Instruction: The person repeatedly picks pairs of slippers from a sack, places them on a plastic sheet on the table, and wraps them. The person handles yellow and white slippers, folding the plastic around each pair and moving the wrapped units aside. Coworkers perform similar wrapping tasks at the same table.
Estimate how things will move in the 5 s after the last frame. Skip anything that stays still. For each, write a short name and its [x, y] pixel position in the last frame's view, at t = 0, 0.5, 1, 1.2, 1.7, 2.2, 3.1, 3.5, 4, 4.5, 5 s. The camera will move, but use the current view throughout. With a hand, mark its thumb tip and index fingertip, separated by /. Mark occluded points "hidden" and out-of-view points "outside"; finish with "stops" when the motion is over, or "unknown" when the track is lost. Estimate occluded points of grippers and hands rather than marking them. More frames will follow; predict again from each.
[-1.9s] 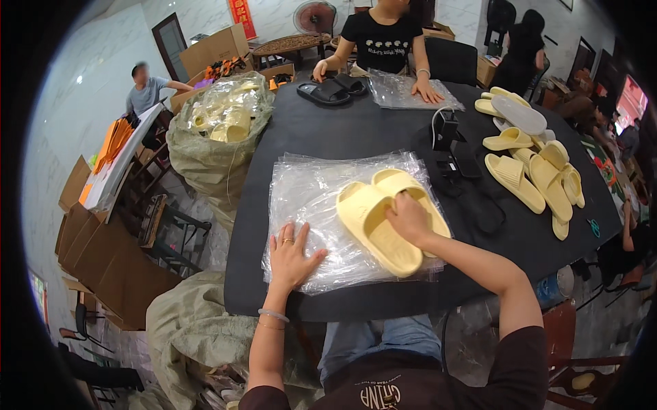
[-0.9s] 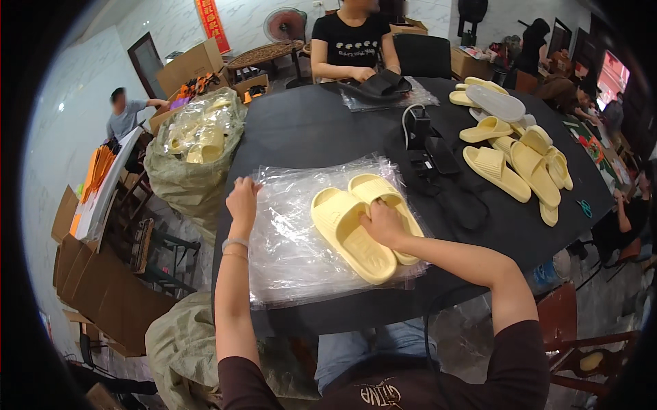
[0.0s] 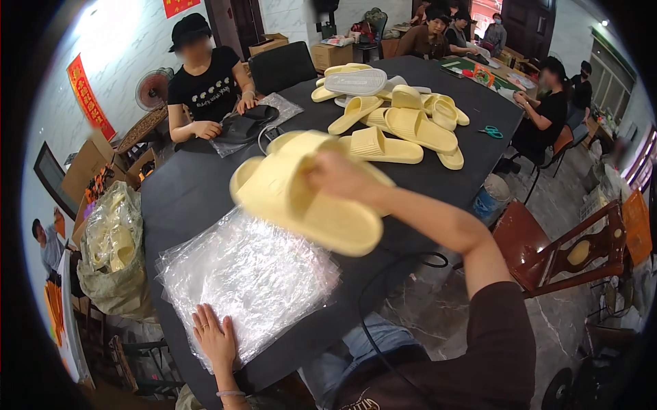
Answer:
pair of yellow slippers: [311, 191] [432, 175] [447, 133] [439, 136] [428, 131] stops
pair of white slippers: hidden hidden hidden hidden hidden hidden outside outside outside [176, 367] [226, 292]
clear plastic bag: hidden hidden hidden hidden hidden hidden outside outside outside [176, 344] [223, 276]
left hand: [227, 319]/[205, 305] [226, 321]/[208, 307] [227, 326]/[208, 312] [229, 322]/[210, 309] [231, 317]/[210, 303] [225, 315]/[204, 305] outside outside unknown
right hand: [312, 178]/[307, 172] [429, 163]/[435, 162] [418, 122]/[426, 117] [426, 124]/[434, 120] [235, 243]/[220, 230] [224, 282]/[213, 268] unknown

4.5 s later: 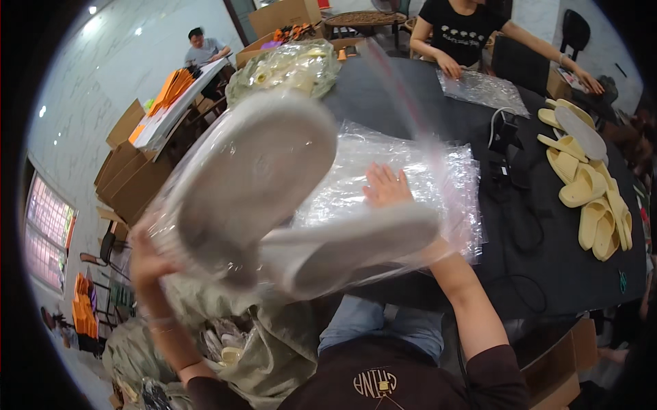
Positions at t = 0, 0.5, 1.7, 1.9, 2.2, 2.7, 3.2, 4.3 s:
pair of white slippers: [282, 210] [374, 195] [380, 209] [377, 209] [389, 179] [441, 205] [570, 144] [406, 200]
clear plastic bag: [306, 195] [383, 182] [398, 210] [391, 210] [398, 181] [401, 203] [405, 199] [397, 197]
left hand: [175, 264]/[163, 209] [300, 188]/[314, 181] [334, 197]/[323, 177] [328, 197]/[319, 177] [309, 179]/[307, 161] [355, 198]/[348, 178] [361, 197]/[349, 174] [347, 120]/[342, 129]
right hand: [370, 194]/[372, 173] [394, 200]/[398, 179] [410, 225]/[404, 196] [385, 215]/[384, 193] [404, 182]/[401, 173] [450, 202]/[444, 192] [595, 147]/[591, 135] [413, 182]/[416, 178]

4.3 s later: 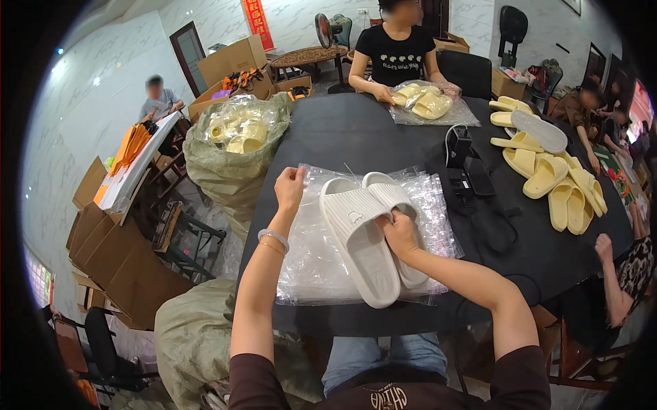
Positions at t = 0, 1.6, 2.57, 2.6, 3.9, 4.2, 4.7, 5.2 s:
pair of white slippers: [375, 236] [359, 245] [563, 204] [564, 210] [564, 227] stops
left hand: [304, 167]/[300, 177] [323, 217]/[314, 192] [317, 215]/[309, 196] [319, 214]/[311, 195] [320, 213]/[311, 193] [320, 214]/[312, 195] [313, 209]/[312, 194] [310, 286]/[300, 261]
right hand: [378, 217]/[380, 213] [356, 235]/[359, 231] [569, 192]/[572, 194] [571, 198]/[574, 201] [337, 220]/[339, 201] [376, 203]/[384, 186] [382, 203]/[393, 188] [387, 203]/[398, 187]

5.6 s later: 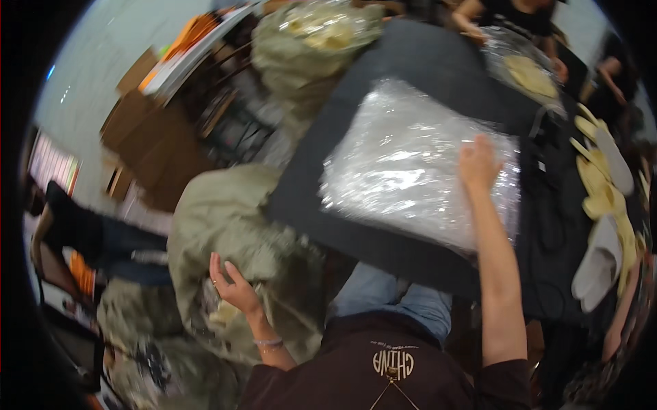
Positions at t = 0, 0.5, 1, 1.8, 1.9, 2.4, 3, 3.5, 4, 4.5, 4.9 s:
pair of white slippers: hidden [254, 306] [257, 306] [243, 249] [240, 236] [231, 124] [420, 164] [424, 164] [418, 165] [425, 164] [442, 123]
clear plastic bag: hidden [254, 306] [257, 306] [248, 237] [247, 221] [254, 89] [439, 169] [430, 167] [427, 167] [431, 167] [446, 127]
left hand: [229, 265]/[217, 256] [259, 320]/[257, 320] [250, 321]/[238, 311] [218, 280]/[214, 261] [199, 283]/[194, 263] [145, 125]/[145, 101] [439, 107]/[436, 85] [375, 173]/[368, 153] [376, 176]/[369, 155] [377, 176]/[360, 154] [366, 175]/[361, 163]

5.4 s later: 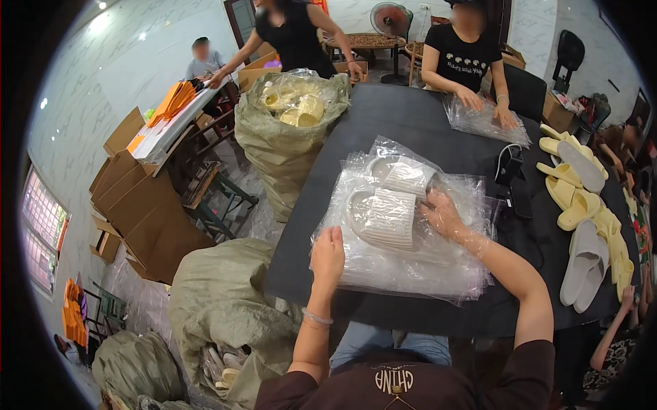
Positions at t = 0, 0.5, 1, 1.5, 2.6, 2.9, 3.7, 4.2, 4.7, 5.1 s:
pair of white slippers: [406, 205] [405, 230] [414, 230] [423, 223] [418, 213] [422, 214] [426, 221] [424, 218] [429, 224] [431, 224]
clear plastic bag: [413, 210] [407, 233] [414, 232] [422, 229] stops
left hand: [337, 235]/[333, 231] [339, 259]/[332, 254] [358, 224]/[358, 212] [348, 207]/[357, 211] [350, 222]/[351, 240] [352, 224]/[351, 239] [358, 227]/[353, 238] [353, 225]/[351, 240] [356, 228]/[353, 238] [361, 232]/[356, 227]
right hand: [418, 209]/[418, 201] [409, 231]/[412, 220] [412, 230]/[415, 217] [430, 225]/[432, 215] [422, 207]/[426, 202] [425, 204]/[430, 200] [454, 250]/[455, 258] [466, 233]/[462, 235] [474, 232]/[470, 228] [435, 233]/[437, 212]

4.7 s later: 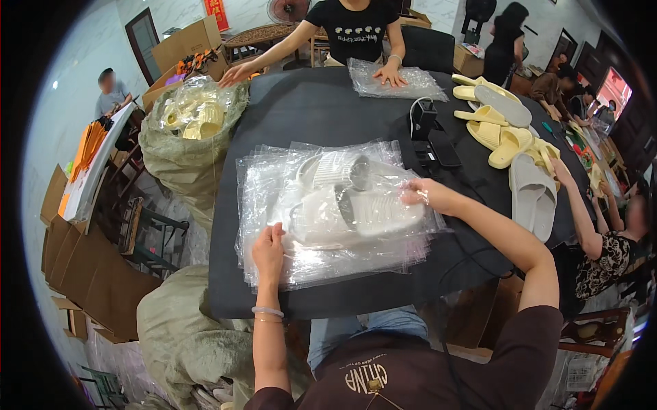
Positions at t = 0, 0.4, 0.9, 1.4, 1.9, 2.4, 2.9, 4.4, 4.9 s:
pair of white slippers: [351, 200] [354, 199] [349, 207] [352, 195] [498, 139] [287, 217] [373, 190] [261, 219] [380, 164]
clear plastic bag: [349, 205] [350, 207] [347, 210] [345, 204] [345, 202] [347, 180] [332, 214] [342, 195] [335, 208]
left hand: [278, 225]/[279, 236] [284, 228]/[279, 224] [264, 221]/[275, 223] [272, 223]/[273, 228] [278, 227]/[279, 233] [263, 229]/[265, 223] [275, 228]/[265, 223] [272, 185]/[268, 194] [271, 181]/[269, 189]
right hand: [401, 195]/[396, 192] [361, 207]/[357, 185] [348, 210]/[342, 197] [351, 193]/[348, 185] [511, 131]/[507, 118] [290, 195]/[299, 189] [363, 179]/[368, 174] [262, 184]/[273, 187] [376, 152]/[366, 158]

